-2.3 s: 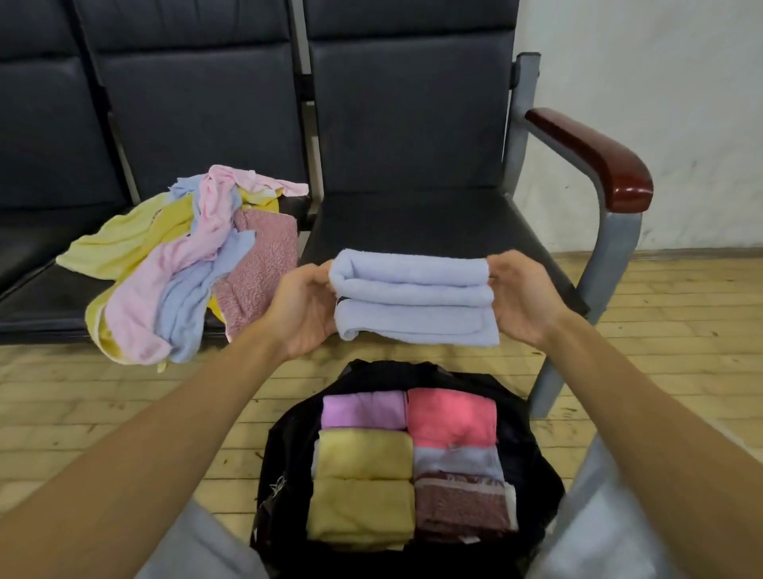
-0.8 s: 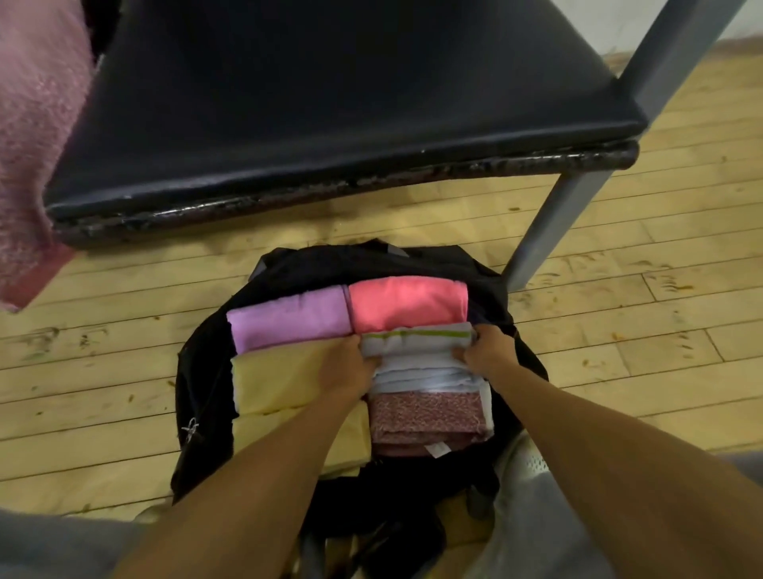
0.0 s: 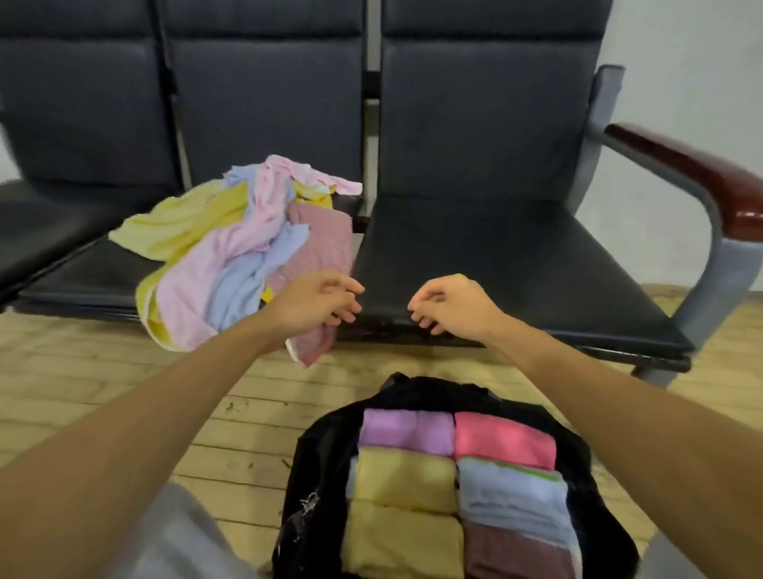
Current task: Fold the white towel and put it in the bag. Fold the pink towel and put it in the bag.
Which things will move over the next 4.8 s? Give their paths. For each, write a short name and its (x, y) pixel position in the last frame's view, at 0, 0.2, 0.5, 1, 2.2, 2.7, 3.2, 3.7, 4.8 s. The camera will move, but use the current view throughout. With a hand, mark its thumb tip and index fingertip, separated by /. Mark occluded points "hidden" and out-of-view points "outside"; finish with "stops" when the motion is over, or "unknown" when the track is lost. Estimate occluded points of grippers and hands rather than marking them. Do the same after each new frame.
light pink towel: (232, 242) (232, 242) (232, 242) (239, 228) (446, 302) (464, 329) (449, 345) (441, 352) (454, 381)
left hand: (350, 299)/(360, 296) (248, 303)/(254, 291) (189, 327)/(161, 322) (158, 276)/(170, 288) (395, 281)/(374, 267) (420, 292)/(426, 294) (437, 336)/(440, 345) (409, 321)/(402, 316) (408, 331)/(411, 341)
right hand: (419, 306)/(411, 312) (357, 280)/(351, 283) (300, 288)/(290, 286) (288, 290)/(277, 286) (506, 294)/(497, 299) (538, 317)/(521, 286) (473, 303)/(480, 296) (490, 319)/(496, 322) (548, 326)/(530, 326)

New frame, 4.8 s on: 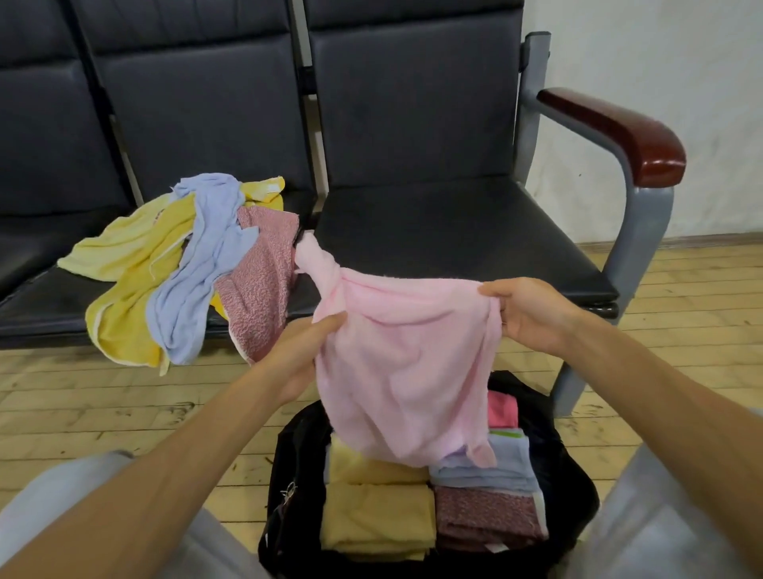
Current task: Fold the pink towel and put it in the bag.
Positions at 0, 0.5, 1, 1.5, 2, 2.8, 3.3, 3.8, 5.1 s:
light pink towel: (408, 358) (403, 336) (405, 336) (406, 342) (408, 349) (429, 406) (408, 317) (414, 340) (413, 343)
left hand: (347, 316)/(353, 325) (291, 266)/(304, 272) (263, 261)/(280, 270) (267, 258)/(268, 263) (279, 303)/(291, 317) (333, 277)/(352, 287) (263, 267)/(280, 258) (265, 246)/(271, 256) (264, 244)/(269, 243)
right hand: (477, 293)/(465, 296) (531, 251)/(512, 236) (544, 243)/(537, 223) (541, 253)/(530, 240) (523, 266)/(515, 269) (485, 285)/(476, 297) (555, 233)/(544, 237) (562, 230)/(549, 233) (552, 230)/(553, 224)

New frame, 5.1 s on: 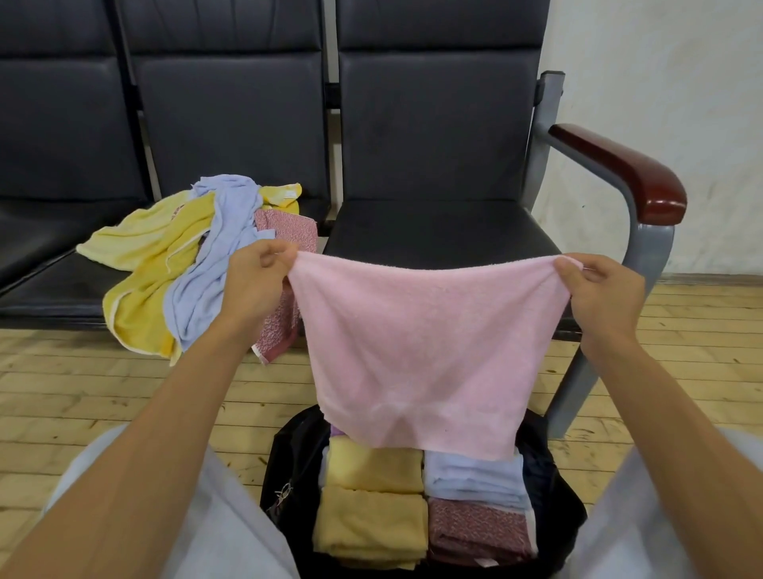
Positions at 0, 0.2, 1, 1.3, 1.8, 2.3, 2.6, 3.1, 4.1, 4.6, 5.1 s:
light pink towel: (424, 352) (424, 353) (416, 342) (426, 323) (430, 280) (427, 291) (422, 296) (423, 282) (420, 290) (421, 296) (445, 297)
left hand: (291, 247)/(295, 247) (291, 242)/(292, 241) (289, 250)/(285, 251) (309, 224)/(308, 222) (345, 165)/(340, 167) (337, 249)/(337, 249) (343, 299)/(353, 281) (339, 258)/(348, 251) (335, 295)/(317, 300) (338, 287)/(337, 289) (409, 228)/(407, 232)
right hand: (562, 256)/(563, 251) (561, 260)/(561, 253) (555, 254)/(557, 252) (548, 223)/(542, 220) (525, 169)/(521, 166) (520, 255)/(512, 257) (508, 292)/(496, 286) (513, 252)/(506, 252) (513, 292)/(529, 305) (505, 288)/(510, 284) (504, 294)/(503, 294)

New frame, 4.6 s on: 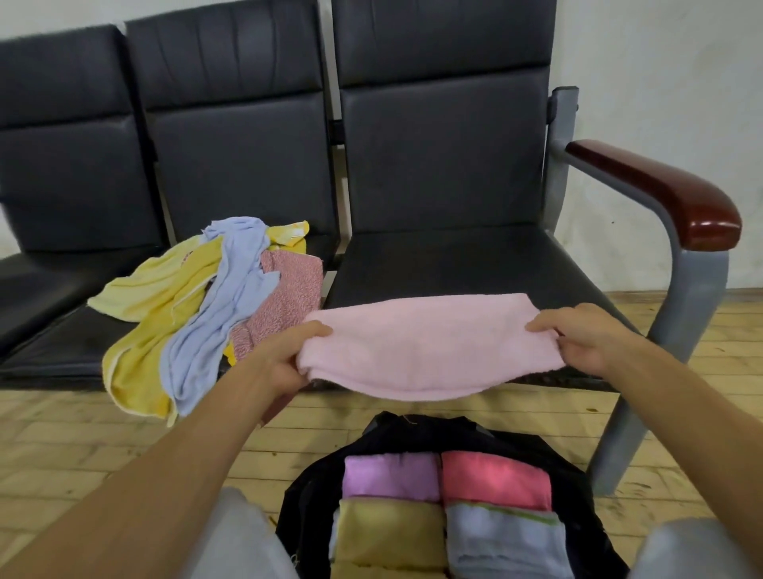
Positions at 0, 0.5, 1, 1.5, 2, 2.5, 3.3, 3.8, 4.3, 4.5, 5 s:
light pink towel: (429, 344) (460, 345) (483, 358) (469, 357) (443, 363) (444, 405) (446, 396) (443, 413) (420, 441) (414, 461) (395, 470)
left hand: (336, 339)/(336, 339) (409, 272)/(408, 275) (510, 322)/(531, 322) (403, 353)/(423, 341) (393, 342)/(418, 350) (387, 377)/(396, 374) (362, 382)/(391, 371) (399, 412)/(397, 360) (378, 417)/(382, 413) (379, 447)/(379, 453) (361, 477)/(356, 463)
right hand: (526, 331)/(532, 325) (525, 338)/(524, 337) (530, 318)/(521, 336) (503, 326)/(506, 327) (472, 308)/(463, 313) (487, 359)/(472, 358) (522, 353)/(495, 361) (488, 399)/(496, 381) (457, 414)/(446, 415) (438, 442)/(444, 438) (425, 473)/(441, 452)

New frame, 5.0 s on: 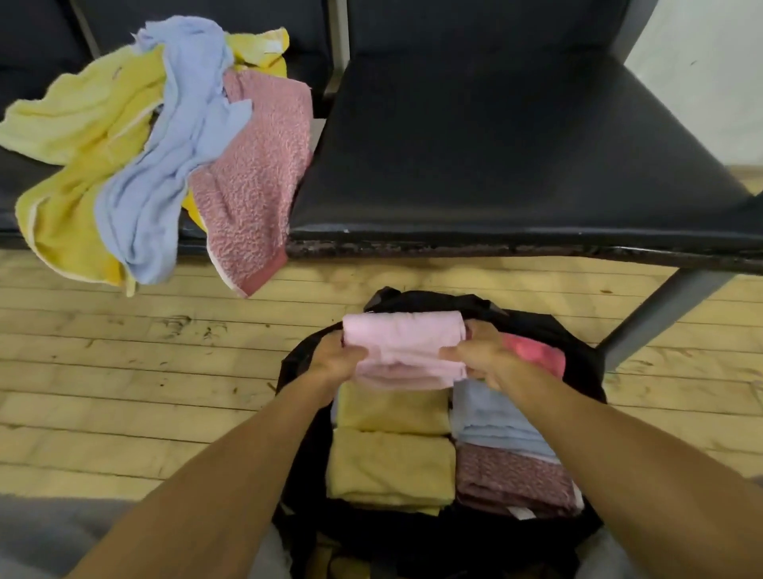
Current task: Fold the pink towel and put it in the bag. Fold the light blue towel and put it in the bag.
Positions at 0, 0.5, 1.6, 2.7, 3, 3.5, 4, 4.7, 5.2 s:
light blue towel: (176, 137) (176, 137) (176, 137) (176, 137) (176, 137) (176, 137) (176, 137) (190, 70) (338, 118)
speckled dusty-rose towel: (254, 173) (254, 173) (254, 173) (251, 134) (243, 119) (304, 133) (334, 142) (209, 128) (209, 128)
left hand: (366, 353)/(360, 338) (361, 351)/(344, 333) (202, 219)/(219, 214) (206, 195)/(237, 182) (204, 195)/(228, 187) (197, 180)/(187, 151) (210, 203)/(197, 178) (253, 41)/(274, 92) (287, 119)/(282, 94)
right hand: (436, 351)/(452, 330) (431, 355)/(442, 333) (313, 200)/(307, 208) (235, 213)/(264, 211) (267, 157)/(261, 170) (355, 110)/(339, 107) (372, 174)/(381, 151) (340, 82)/(329, 134) (430, 52)/(414, 74)

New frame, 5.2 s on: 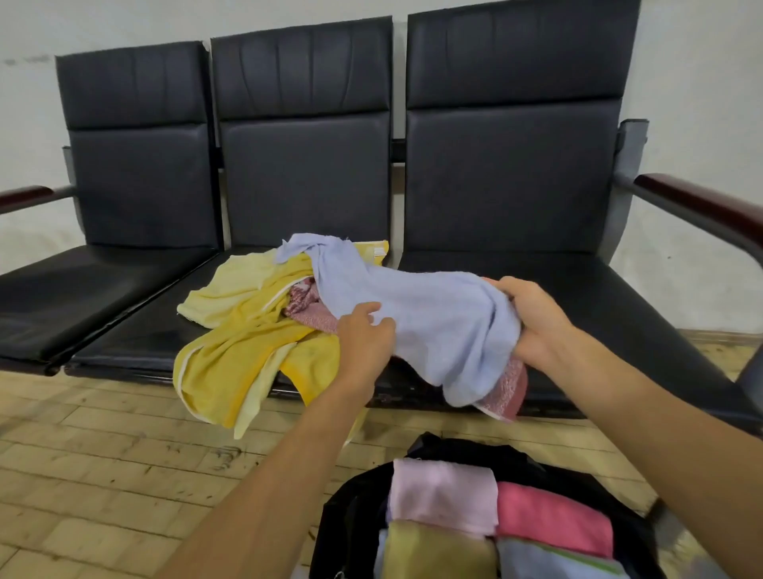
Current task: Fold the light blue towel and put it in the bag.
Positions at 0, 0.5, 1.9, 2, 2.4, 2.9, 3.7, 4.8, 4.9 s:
light blue towel: (411, 313) (484, 358) (462, 385) (462, 403) (422, 393) (428, 407) (426, 444) (589, 471) (576, 464)
left hand: (383, 317)/(378, 299) (396, 341)/(376, 341) (409, 359)/(415, 351) (400, 373)/(406, 362) (374, 363)/(381, 359) (322, 338)/(341, 339) (340, 386)/(355, 401) (383, 301)/(393, 275) (357, 301)/(379, 303)
right hand: (476, 289)/(464, 295) (571, 382)/(584, 396) (515, 349)/(495, 358) (502, 358)/(491, 368) (489, 346)/(470, 357) (549, 331)/(535, 338) (471, 401)/(476, 406) outside/(755, 260) outside

